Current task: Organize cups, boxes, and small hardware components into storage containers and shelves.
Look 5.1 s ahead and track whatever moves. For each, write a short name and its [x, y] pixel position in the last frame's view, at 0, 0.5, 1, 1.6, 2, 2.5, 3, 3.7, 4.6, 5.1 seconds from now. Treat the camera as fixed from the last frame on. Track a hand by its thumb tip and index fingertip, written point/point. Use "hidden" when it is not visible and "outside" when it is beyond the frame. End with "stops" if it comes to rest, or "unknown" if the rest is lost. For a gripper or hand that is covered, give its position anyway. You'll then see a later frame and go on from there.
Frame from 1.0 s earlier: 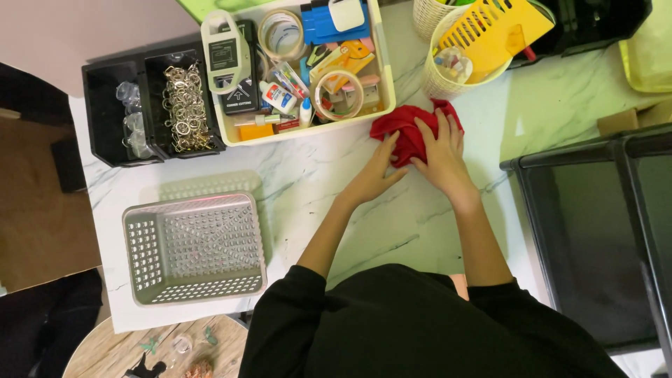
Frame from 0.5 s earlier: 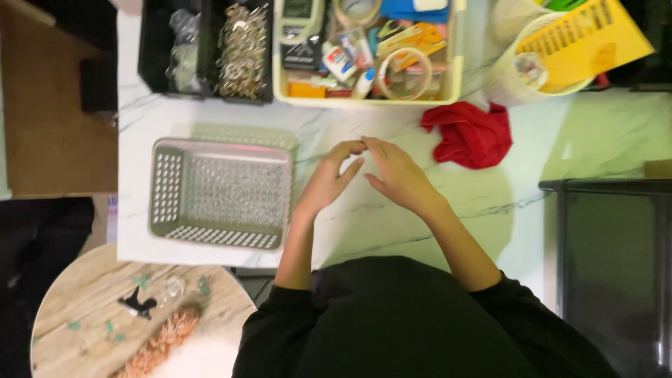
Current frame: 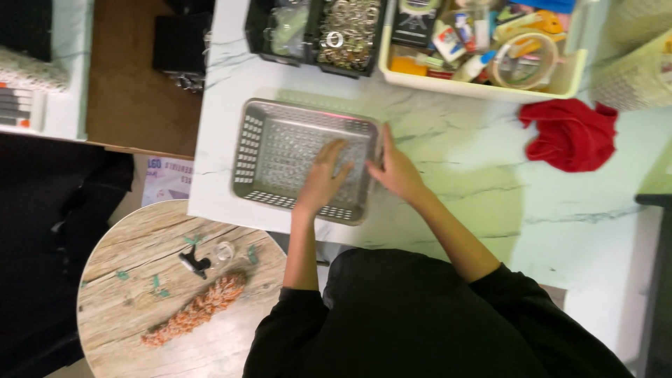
gray perforated plastic basket: [306, 162] [346, 145] [346, 139] [345, 145] [350, 148] [360, 152] [360, 152] [228, 124] [199, 124] [202, 130]
black two-compartment bin of key rings and clear pieces: [317, 29] [317, 29] [317, 29] [317, 29] [317, 29] [317, 29] [317, 29] [317, 29] [317, 29] [319, 98]
left hand: [350, 161]/[344, 141] [298, 146]/[299, 130] [304, 97]/[305, 81] [340, 125]/[346, 110] [348, 155]/[355, 141] [392, 173]/[398, 157] [450, 171]/[456, 152] [277, 168]/[273, 140] [244, 173]/[238, 149] [221, 198]/[220, 179]
right hand: [364, 167]/[386, 122] [414, 125]/[424, 95] [405, 114]/[409, 85] [410, 134]/[416, 98] [413, 164]/[421, 130] [453, 174]/[471, 140] [460, 191]/[469, 161] [316, 107]/[310, 92] [305, 113]/[307, 101] [310, 159]/[316, 147]

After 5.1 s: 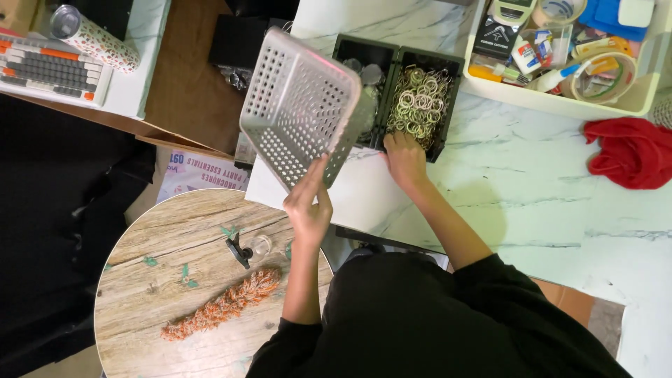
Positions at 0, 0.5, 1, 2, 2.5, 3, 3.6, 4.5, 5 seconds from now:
gray perforated plastic basket: [300, 110] [376, 91] [401, 96] [374, 14] stops
black two-compartment bin of key rings and clear pieces: [393, 98] [440, 147] [457, 152] [457, 152] [457, 152] [451, 150] [481, 159] [489, 156] [489, 156]
left hand: [314, 177]/[322, 156] [371, 170]/[397, 157] [407, 167]/[437, 147] [393, 69]/[406, 63] [415, 72]/[422, 63] [408, 119]/[423, 86] [466, 119]/[479, 98] outside outside
right hand: [381, 154]/[390, 142] [423, 201]/[434, 191] [463, 168]/[477, 137] [429, 35]/[448, 8] [421, 85]/[428, 59] [463, 122]/[471, 95] [583, 163]/[612, 138] outside outside

